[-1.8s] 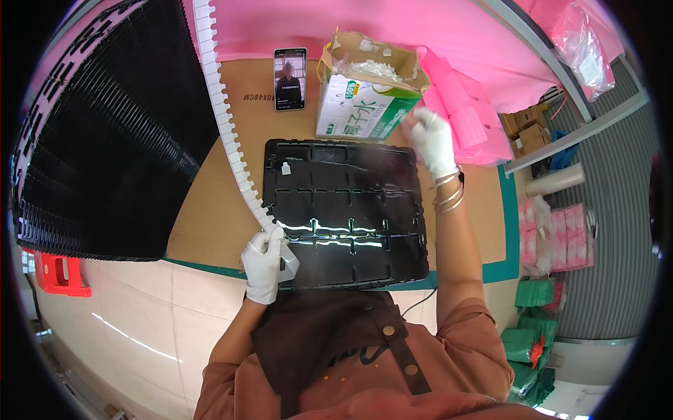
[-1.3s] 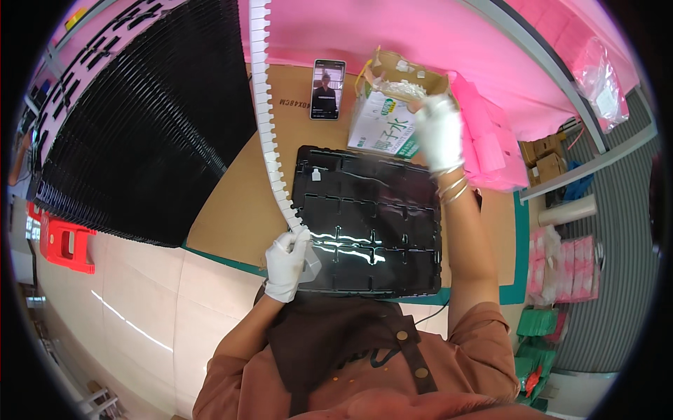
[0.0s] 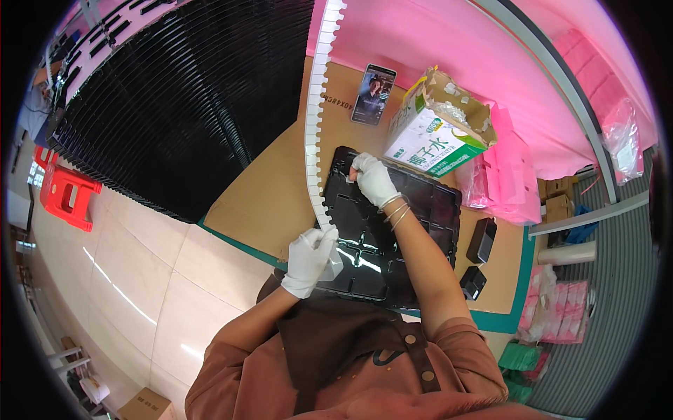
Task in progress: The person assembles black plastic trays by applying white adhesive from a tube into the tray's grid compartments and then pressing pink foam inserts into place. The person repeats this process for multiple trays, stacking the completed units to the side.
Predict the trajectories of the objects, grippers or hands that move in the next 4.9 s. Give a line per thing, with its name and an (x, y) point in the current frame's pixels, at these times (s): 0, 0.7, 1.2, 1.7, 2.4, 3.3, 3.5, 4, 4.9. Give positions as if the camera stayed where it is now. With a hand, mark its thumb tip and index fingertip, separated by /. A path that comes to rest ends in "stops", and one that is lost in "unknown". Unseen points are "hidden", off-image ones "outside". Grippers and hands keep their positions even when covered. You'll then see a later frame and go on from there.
long white strip of adhesive tabs: (314, 121) (314, 121) (314, 124) (314, 125) (314, 124) (313, 128) (315, 129) (310, 128) (323, 148)
left hand: (334, 233)/(331, 241) (335, 234)/(331, 238) (335, 233)/(331, 239) (336, 233)/(332, 239) (335, 232)/(333, 237) (338, 232)/(334, 239) (338, 233)/(334, 239) (317, 221)/(322, 228) (315, 231)/(320, 236)
right hand: (358, 174)/(356, 174) (353, 171)/(355, 169) (350, 176)/(358, 174) (360, 169)/(362, 171) (349, 177)/(358, 176) (351, 178)/(359, 175) (353, 172)/(354, 169) (480, 113)/(477, 109) (339, 263)/(340, 261)

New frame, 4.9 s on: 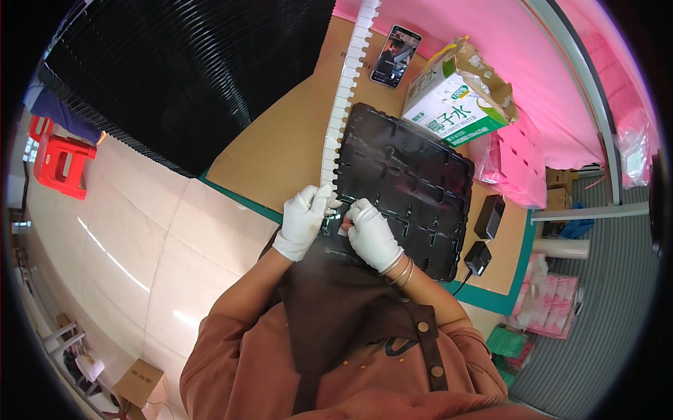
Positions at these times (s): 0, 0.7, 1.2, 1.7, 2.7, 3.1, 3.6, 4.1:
long white strip of adhesive tabs: (342, 103) (335, 106) (333, 110) (331, 109) (328, 110) (326, 111) (326, 112) (364, 75)
right hand: (349, 226)/(350, 224) (347, 225)/(349, 222) (351, 227)/(351, 226) (348, 234)/(349, 232) (348, 234)/(351, 232) (350, 235)/(352, 234) (353, 240)/(354, 240) (514, 83)/(511, 72)

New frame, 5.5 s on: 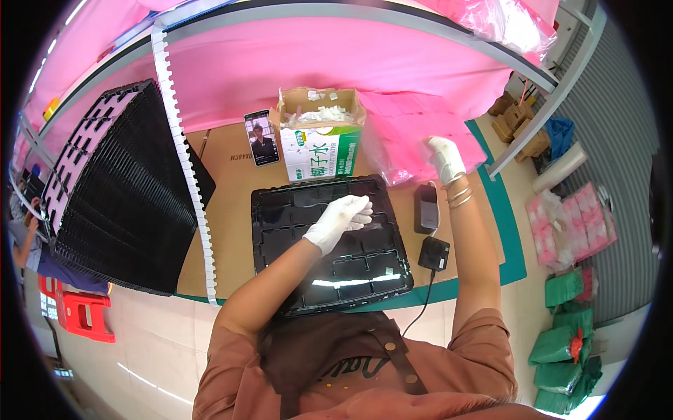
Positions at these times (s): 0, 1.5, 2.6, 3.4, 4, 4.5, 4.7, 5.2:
black plastic grid tray: (330, 248) (330, 248) (330, 248) (327, 245) (267, 246) (69, 158) (83, 144) (81, 152)
pink foam insert sheet: (421, 131) (311, 255) (327, 246) (326, 245) (263, 249) (68, 159) (82, 145) (81, 152)
left hand: (366, 197)/(369, 207) (263, 252)/(245, 227) (306, 229)/(289, 210) (265, 279)/(255, 271) (217, 318)/(179, 294) (36, 230)/(37, 230) (50, 212)/(50, 214) (50, 213)/(51, 212)
right hand: (430, 136)/(425, 136) (367, 242)/(379, 241) (362, 191)/(358, 188) (397, 247)/(411, 240) (414, 235)/(404, 236) (337, 272)/(337, 267) (336, 277)/(333, 271) (310, 279)/(308, 274)

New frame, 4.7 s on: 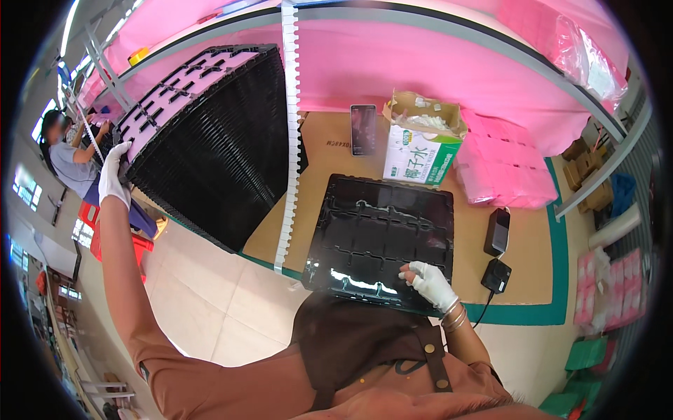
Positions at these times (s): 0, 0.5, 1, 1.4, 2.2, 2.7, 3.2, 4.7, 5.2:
long white strip of adhesive tabs: (293, 136) (293, 136) (282, 160) (268, 163) (274, 145) (270, 148) (261, 152) (257, 170) (286, 156)
black plastic grid tray: (184, 89) (182, 94) (162, 97) stops
pink foam insert sheet: (184, 88) (182, 93) (162, 96) stops
left hand: (128, 142)/(127, 144) (127, 143)/(128, 143) (171, 218)/(165, 208) (295, 244)/(296, 250) (315, 231)/(319, 234) (315, 234)/(319, 239) (316, 236)/(317, 239) (308, 240)/(315, 239) (321, 235)/(326, 238)
right hand: (404, 275)/(402, 270) (381, 271)/(379, 267) (287, 242)/(288, 239) (301, 242)/(300, 237) (354, 194)/(352, 192) (347, 201)/(354, 192) (325, 246)/(326, 243) (320, 251)/(322, 246) (384, 225)/(385, 223)

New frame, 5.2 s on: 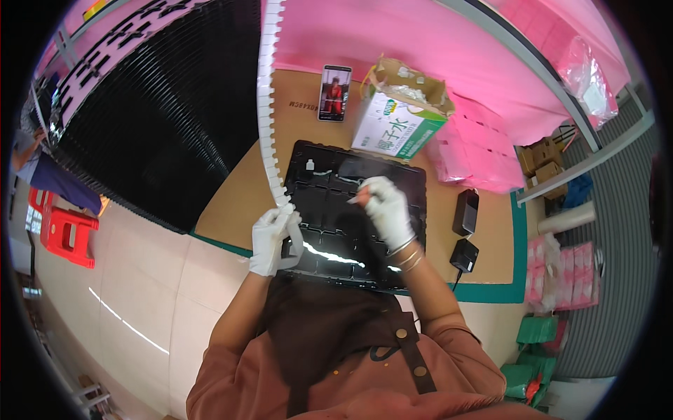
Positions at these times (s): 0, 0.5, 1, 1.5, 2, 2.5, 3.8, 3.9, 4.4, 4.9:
small white adhesive tab: (353, 199) (410, 192) stops
small white adhesive tab: hidden hidden hidden (320, 229) (409, 268) (406, 268) (406, 273) (406, 273) (407, 273) (428, 224)
left hand: (289, 208)/(292, 210) (287, 215)/(289, 219) (307, 212)/(313, 213) (309, 207)/(312, 207) (289, 214)/(290, 220) (288, 215)/(288, 221) stops
right hand: (360, 200)/(362, 197) (409, 191)/(416, 187) (337, 228)/(343, 216) (329, 239)/(333, 235) (417, 269)/(417, 266) (408, 263)/(417, 255) (414, 270)/(413, 268) (415, 271)/(413, 269) (414, 270)/(412, 268) (436, 221)/(434, 217)

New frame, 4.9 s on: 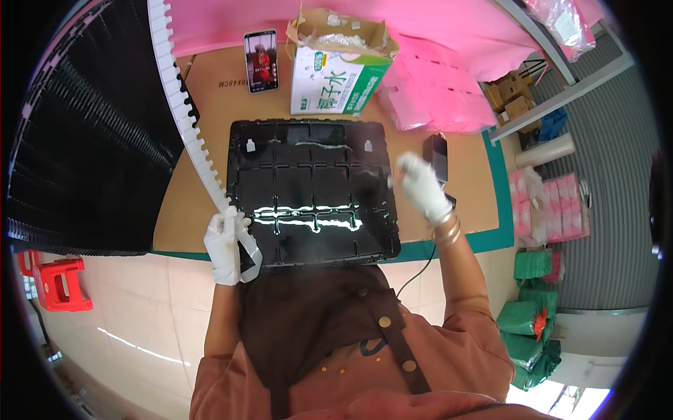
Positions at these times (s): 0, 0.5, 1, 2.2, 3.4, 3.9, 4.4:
long white strip of adhesive tabs: (179, 110) (173, 96) (174, 97) (183, 104) (210, 106) (196, 130) (207, 127)
right hand: (399, 176)/(396, 173) (384, 76)/(379, 76) (374, 144)/(373, 141) (345, 38)/(337, 26) (271, 146)/(266, 143) (335, 88)/(320, 79) (265, 236)/(266, 232)

